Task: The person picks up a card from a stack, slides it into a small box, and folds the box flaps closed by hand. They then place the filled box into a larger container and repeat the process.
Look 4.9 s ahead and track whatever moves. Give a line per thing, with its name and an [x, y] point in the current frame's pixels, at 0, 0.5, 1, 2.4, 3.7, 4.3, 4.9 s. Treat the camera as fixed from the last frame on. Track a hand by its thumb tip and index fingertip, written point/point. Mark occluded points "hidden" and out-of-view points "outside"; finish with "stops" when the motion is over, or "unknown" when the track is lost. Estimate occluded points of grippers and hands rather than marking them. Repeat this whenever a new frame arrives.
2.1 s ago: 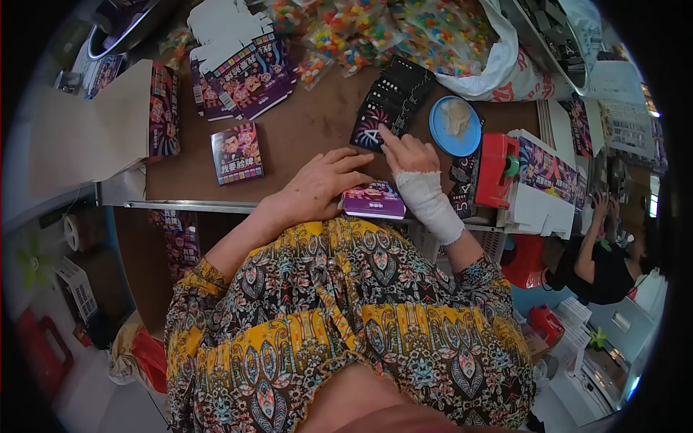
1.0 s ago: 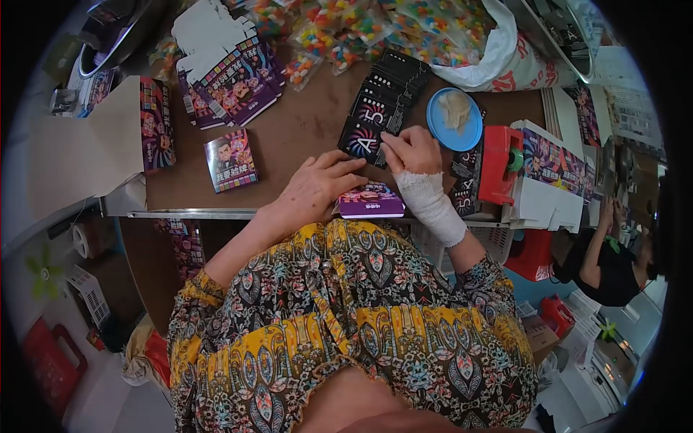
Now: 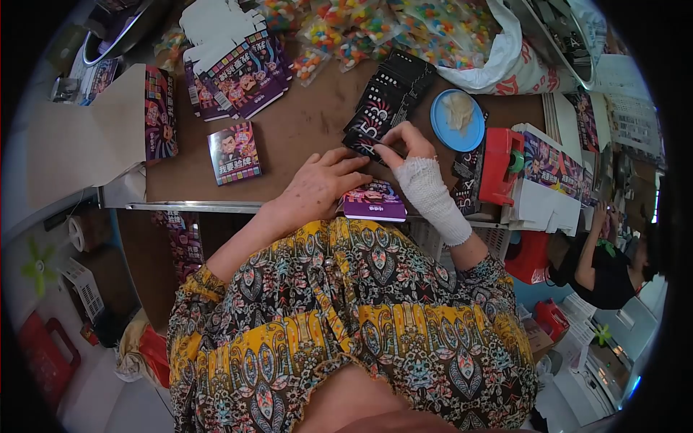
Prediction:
small purple printed card box: [374, 201] [364, 205] [360, 210] [358, 215] [384, 175] [232, 137] [228, 154]
small bunch of black playing cards: [366, 143] [353, 156] [352, 163] [341, 166] [426, 159] [294, 130] [309, 94]
left hand: [340, 198]/[367, 178] [333, 206]/[354, 183] [328, 209]/[353, 187] [324, 223]/[345, 201] [348, 179]/[366, 154] [244, 161]/[240, 145] [227, 171]/[226, 153]
right hand: [383, 148]/[392, 140] [378, 153]/[379, 131] [370, 161]/[374, 139] [346, 167]/[351, 156] [432, 171]/[438, 156] [310, 135]/[311, 127] [308, 96]/[319, 91]

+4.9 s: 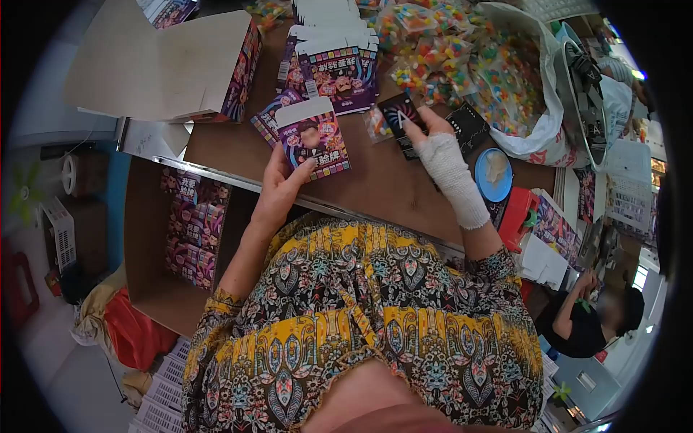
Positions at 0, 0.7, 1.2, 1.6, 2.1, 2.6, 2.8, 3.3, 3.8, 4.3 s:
small purple printed card box: [313, 142] [326, 169] [338, 171] [353, 194] [356, 203] [352, 204] [352, 203] [352, 206] [357, 207] [351, 204]
small bunch of black playing cards: [402, 117] [380, 132] [388, 115] [368, 149] [365, 171] hidden hidden hidden hidden hidden
clear packet of colorful candies: [378, 123] [372, 109] [367, 97] [368, 130] [340, 168] hidden hidden hidden hidden hidden
left hand: [309, 158]/[309, 140] [318, 161]/[320, 149] [331, 163]/[331, 148] [343, 178]/[347, 163] [351, 178]/[349, 163] [349, 198]/[344, 163] [334, 198]/[321, 166] [326, 185]/[327, 179] [344, 184]/[342, 185] [336, 191]/[334, 182]
right hand: [404, 120]/[408, 117] [387, 134]/[388, 112] [392, 119]/[398, 111] [376, 153]/[382, 140] [370, 168]/[372, 153] [354, 190]/[356, 185] [361, 184]/[364, 162] [373, 186]/[373, 174] [376, 186]/[376, 183] [372, 192]/[366, 176]

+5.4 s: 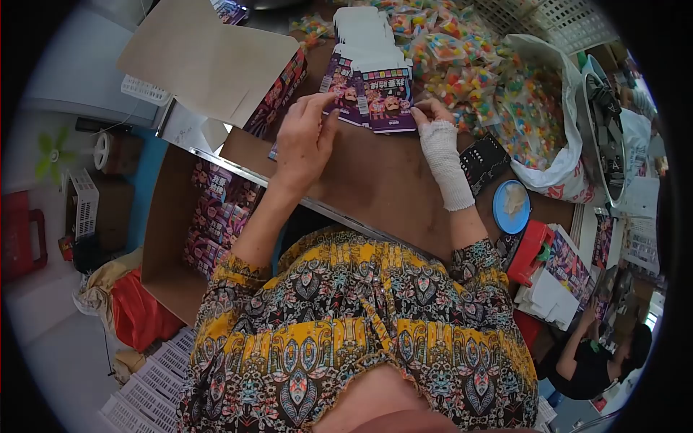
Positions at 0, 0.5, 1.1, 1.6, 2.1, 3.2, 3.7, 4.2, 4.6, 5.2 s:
small purple printed card box: [388, 97] [401, 185] [377, 202] [394, 210] [397, 225] [423, 219] [450, 246] [445, 240] stops
small bunch of black playing cards: [459, 190] [459, 190] [459, 190] [459, 190] [459, 190] [459, 190] [455, 190] [443, 195] stops
left hand: [336, 116]/[331, 92] [383, 177]/[387, 149] [378, 195]/[377, 187] [377, 198]/[376, 164] [379, 201]/[382, 193] [402, 211]/[435, 197] [418, 245]/[445, 231] [415, 243]/[440, 225] stops
right hand: [411, 109]/[413, 107] [406, 162]/[410, 139] [377, 156]/[377, 129] [413, 193]/[416, 173] [417, 208]/[416, 192] [445, 208]/[439, 195] [466, 207]/[471, 194] [464, 204]/[471, 187] [461, 206]/[467, 192] [458, 204]/[465, 196]

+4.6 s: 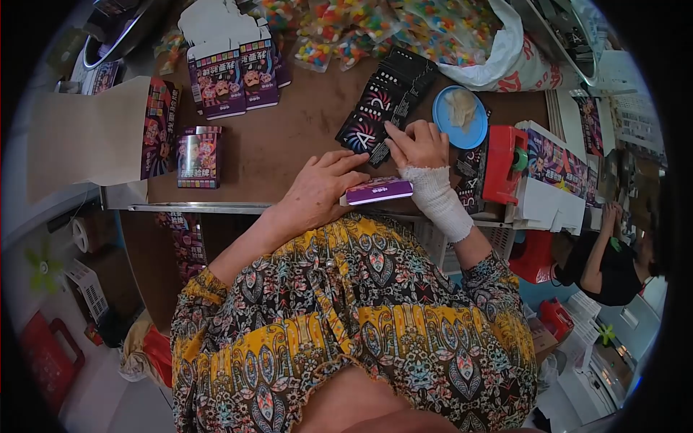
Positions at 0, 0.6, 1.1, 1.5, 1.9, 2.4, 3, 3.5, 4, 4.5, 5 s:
small purple printed card box: [378, 191] [380, 192] [380, 196] [311, 162] [259, 155] [272, 164] [283, 176] [313, 188] [292, 195] [297, 198] [302, 200]
small bunch of black playing cards: [364, 139] [363, 141] [367, 146] [390, 134] [305, 51] [315, 67] [324, 126] [330, 144] hidden hidden hidden
left hand: [349, 205]/[368, 177] [352, 203]/[365, 178] [350, 202]/[365, 179] [314, 193]/[315, 165] [259, 181]/[259, 154] [246, 169]/[258, 158] [264, 178]/[270, 152] [289, 183]/[302, 163] [272, 197]/[268, 162] [268, 191]/[273, 173] [275, 182]/[277, 182]
right hand: [391, 142]/[391, 124] [387, 140]/[391, 129] [380, 146]/[386, 135] [389, 137]/[395, 129] [309, 52]/[316, 38] [318, 75]/[311, 52] [331, 124]/[317, 106] [325, 149]/[294, 135] [291, 164]/[278, 147] [312, 179]/[308, 168] [320, 174]/[322, 170]

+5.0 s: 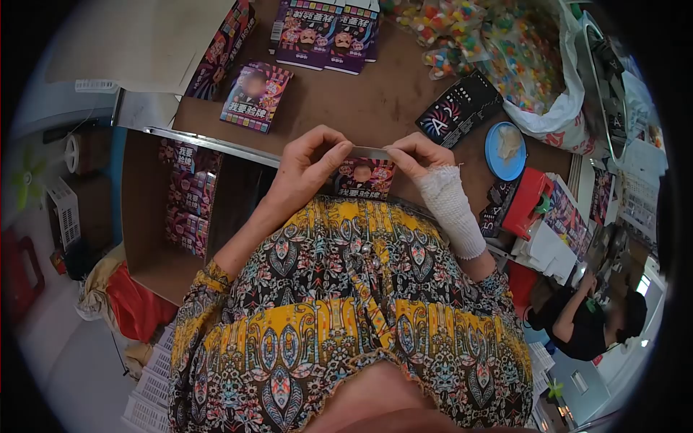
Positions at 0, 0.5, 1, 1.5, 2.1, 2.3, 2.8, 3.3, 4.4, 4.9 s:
small purple printed card box: [364, 175] [369, 174] [364, 175] [264, 73] [250, 70] [245, 69] [233, 67] stops
small purple printed card box: [306, 34] [306, 34] [306, 34] [306, 34] [306, 34] [306, 33] [372, 96] [377, 155] [355, 160] [358, 180]
left hand: [346, 148]/[345, 149] [364, 147]/[361, 148] [353, 156]/[352, 158] [270, 116]/[265, 81] [267, 31]/[253, 18] [289, 16]/[272, 5] [353, 74]/[355, 45] [366, 123]/[369, 95] [337, 140]/[335, 105] [333, 149]/[338, 145]
right hand: [391, 156]/[391, 153] [396, 156]/[392, 154] [388, 174]/[384, 161] [334, 69]/[344, 51] [333, 37]/[348, 22] [330, 33]/[344, 20] [402, 71]/[416, 43] [396, 106]/[399, 80] [373, 138]/[373, 115] [380, 152]/[380, 147]

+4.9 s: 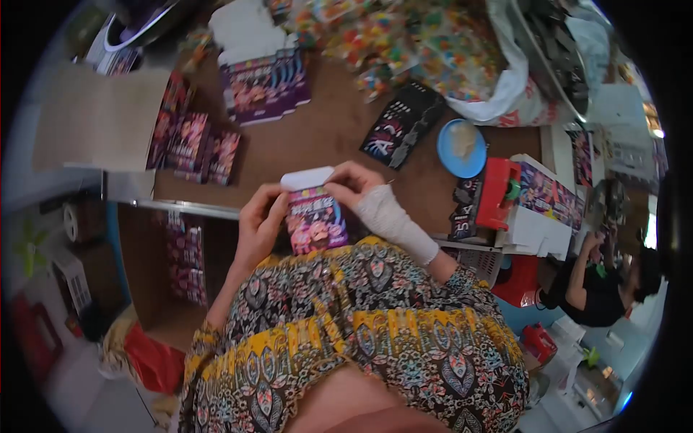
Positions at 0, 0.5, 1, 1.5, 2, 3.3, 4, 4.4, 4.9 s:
small purple printed card box: [314, 218] [303, 222] [309, 225] [363, 204] [387, 219] [388, 220] [337, 174] [278, 153] [271, 183]
small bunch of black playing cards: [384, 146] [384, 146] [384, 146] [384, 146] [378, 155] [379, 158] [396, 87] [372, 62] [308, 149]
left hand: [283, 197]/[288, 191] [276, 194]/[281, 189] [281, 206]/[286, 198] [350, 205]/[367, 174] [355, 213]/[382, 192] [357, 212]/[381, 191] [334, 202]/[344, 178] [284, 179]/[278, 148] [270, 191]/[266, 163]
right hand: [327, 188]/[327, 183] [319, 183]/[315, 178] [328, 197]/[322, 191] [404, 155]/[405, 137] [396, 161]/[395, 143] [395, 154]/[402, 139] [406, 92]/[412, 93] [382, 66]/[390, 63] [320, 133]/[314, 113]

